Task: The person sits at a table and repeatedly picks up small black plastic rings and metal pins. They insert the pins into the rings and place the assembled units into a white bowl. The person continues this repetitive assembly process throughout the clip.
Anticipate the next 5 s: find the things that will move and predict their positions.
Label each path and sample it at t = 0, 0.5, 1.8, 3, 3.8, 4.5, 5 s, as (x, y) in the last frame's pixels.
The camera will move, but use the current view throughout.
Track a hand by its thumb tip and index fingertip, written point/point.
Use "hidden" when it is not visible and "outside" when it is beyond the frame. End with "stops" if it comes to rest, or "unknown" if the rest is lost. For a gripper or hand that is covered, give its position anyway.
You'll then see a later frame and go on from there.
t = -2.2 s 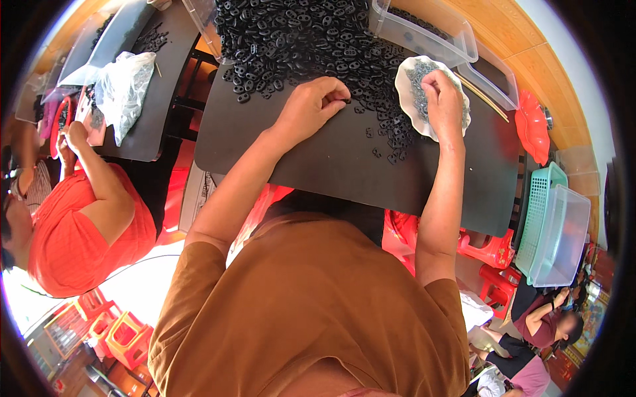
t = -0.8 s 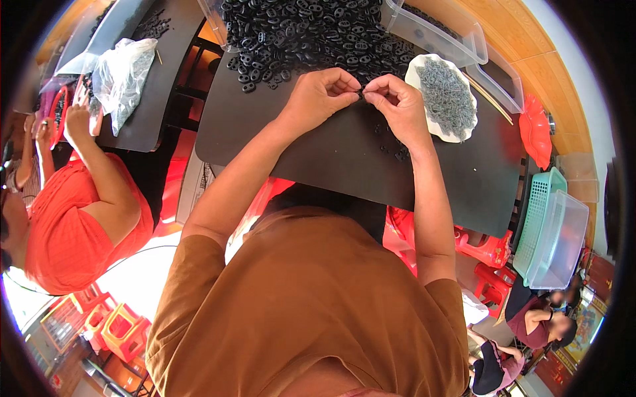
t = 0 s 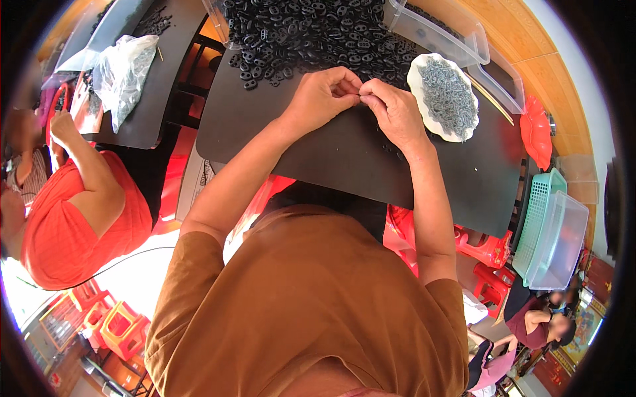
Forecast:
black oval plastic ring: hidden hidden hidden (356, 64) (354, 87) (353, 97) (352, 97)
left hand: (357, 97)/(358, 88) (354, 96)/(355, 86) (355, 96)/(350, 82) (351, 70)/(354, 57) (348, 86)/(350, 82) (346, 98)/(349, 92) (347, 100)/(352, 93)
right hand: (366, 96)/(366, 93) (368, 96)/(370, 87) (375, 92)/(373, 80) (370, 93)/(374, 91) (358, 100)/(363, 91) (351, 105)/(358, 91) (358, 103)/(361, 97)

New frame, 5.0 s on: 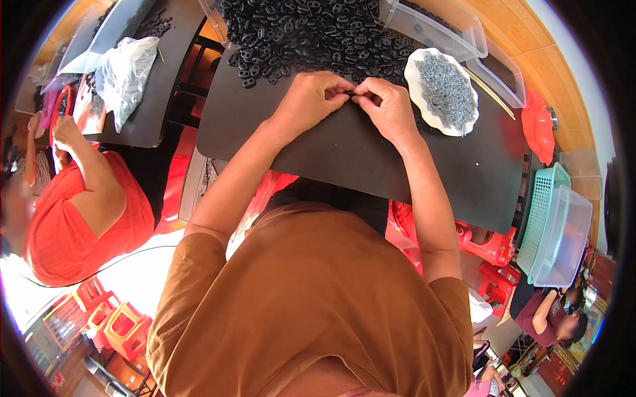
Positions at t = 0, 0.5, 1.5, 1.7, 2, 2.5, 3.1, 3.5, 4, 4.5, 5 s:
black oval plastic ring: (350, 93) (351, 97) (352, 95) (386, 69) (460, 4) hidden hidden hidden hidden hidden hidden
small black plastic insert: hidden hidden hidden hidden hidden hidden hidden hidden (355, 94) (357, 87) (359, 80)
left hand: (345, 96)/(350, 89) (343, 98)/(347, 92) (343, 92)/(346, 87) (338, 79)/(341, 76) (347, 91)/(349, 86) (367, 102)/(368, 96) (355, 104)/(356, 97) (355, 103)/(356, 96) (354, 98)/(356, 91) (354, 87)/(355, 83) (352, 79)/(353, 75)
right hand: (356, 99)/(359, 93) (356, 99)/(359, 96) (358, 98)/(360, 96) (389, 75)/(386, 62) (464, 14)/(469, 6) (427, 93)/(423, 84) (433, 91)/(436, 89) (433, 91)/(436, 91) (409, 80)/(409, 77) (374, 85)/(372, 77) (364, 85)/(361, 76)

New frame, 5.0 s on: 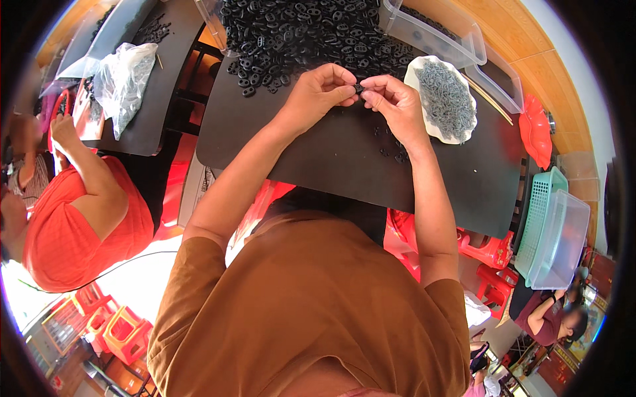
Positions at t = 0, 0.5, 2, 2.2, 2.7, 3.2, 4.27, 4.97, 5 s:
black oval plastic ring: hidden hidden hidden hidden hidden hidden (330, 61) (345, 68) (347, 69)
left hand: (352, 88)/(353, 84) (354, 91)/(356, 86) (354, 94)/(353, 95) (354, 94)/(353, 95) (353, 90)/(352, 91) (356, 99)/(355, 100) (331, 67)/(333, 56) (340, 73)/(341, 65) (342, 74)/(344, 67)
right hand: (364, 94)/(361, 85) (362, 95)/(360, 90) (364, 93)/(364, 89) (362, 92)/(363, 87) (364, 95)/(366, 89) (364, 96)/(368, 99) (367, 93)/(369, 93) stops

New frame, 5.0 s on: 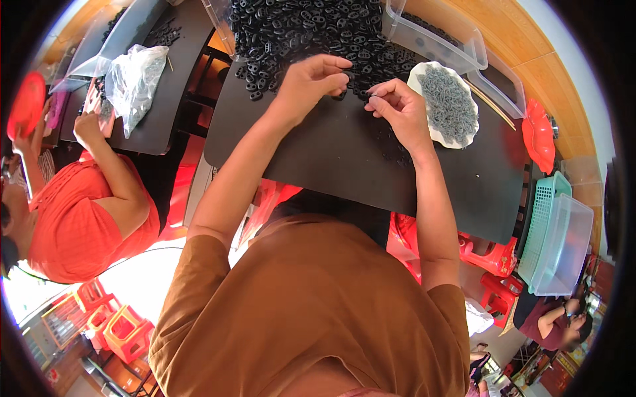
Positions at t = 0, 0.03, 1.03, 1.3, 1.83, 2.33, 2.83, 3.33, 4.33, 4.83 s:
small black plastic insert: (368, 93) (368, 94) (360, 101) (358, 103) (356, 104) (358, 103) (357, 108) hidden hidden hidden
black oval plastic ring: (349, 73) (351, 75) (359, 92) (358, 95) (358, 98) (358, 101) (357, 108) (358, 113) hidden hidden
left hand: (344, 79)/(345, 71) (346, 79)/(348, 73) (354, 95)/(356, 87) (350, 98)/(353, 89) (350, 98)/(353, 91) (351, 103)/(353, 96) (351, 109)/(352, 103) (349, 115)/(351, 109) (349, 121)/(349, 117) (349, 121)/(350, 117)
right hand: (371, 98)/(374, 97) (371, 98)/(374, 97) (361, 106)/(364, 104) (360, 108)/(363, 106) (359, 109)/(361, 108) (357, 109)/(361, 102) (358, 114)/(361, 104) (361, 121)/(363, 114) stops

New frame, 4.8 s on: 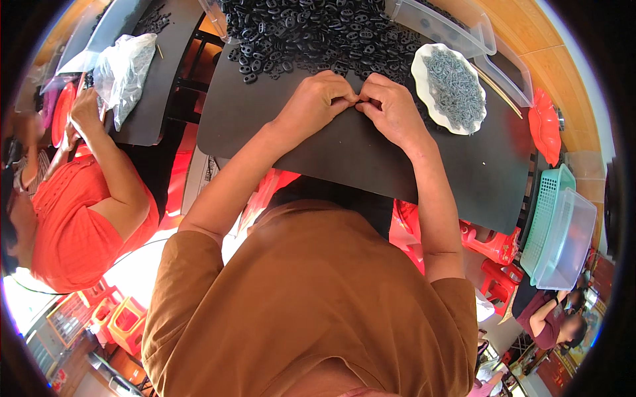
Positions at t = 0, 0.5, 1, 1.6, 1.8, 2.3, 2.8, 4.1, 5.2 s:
black oval plastic ring: hidden (361, 92) (362, 90) (357, 91) (357, 90) outside hidden hidden hidden
left hand: (350, 103)/(351, 99) (351, 96)/(353, 90) (361, 103)/(365, 81) (362, 99)/(359, 88) (362, 99)/(358, 88) (328, 60)/(329, 52) (340, 82)/(341, 70) (320, 85)/(326, 75) (284, 100)/(284, 74)
right hand: (360, 107)/(364, 100) (367, 95)/(368, 96) (369, 87)/(368, 96) (363, 88)/(364, 99) (364, 86)/(363, 97) (465, 8)/(458, 6) (401, 92)/(400, 84) (446, 93)/(446, 83) (446, 76)/(447, 73)

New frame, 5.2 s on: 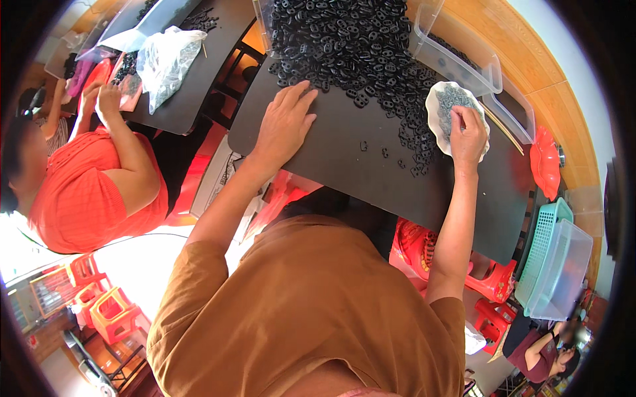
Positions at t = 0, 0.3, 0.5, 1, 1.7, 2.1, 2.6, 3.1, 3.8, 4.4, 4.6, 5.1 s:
left hand: (312, 116)/(316, 93) (321, 130)/(327, 107) (323, 118)/(325, 94) (349, 153)/(358, 129) (325, 119)/(329, 94) (332, 149)/(335, 117) (407, 173)/(412, 135) (336, 116)/(332, 86) (329, 134)/(333, 112) (367, 136)/(376, 122) (374, 135)/(379, 124) (381, 117)/(386, 107)

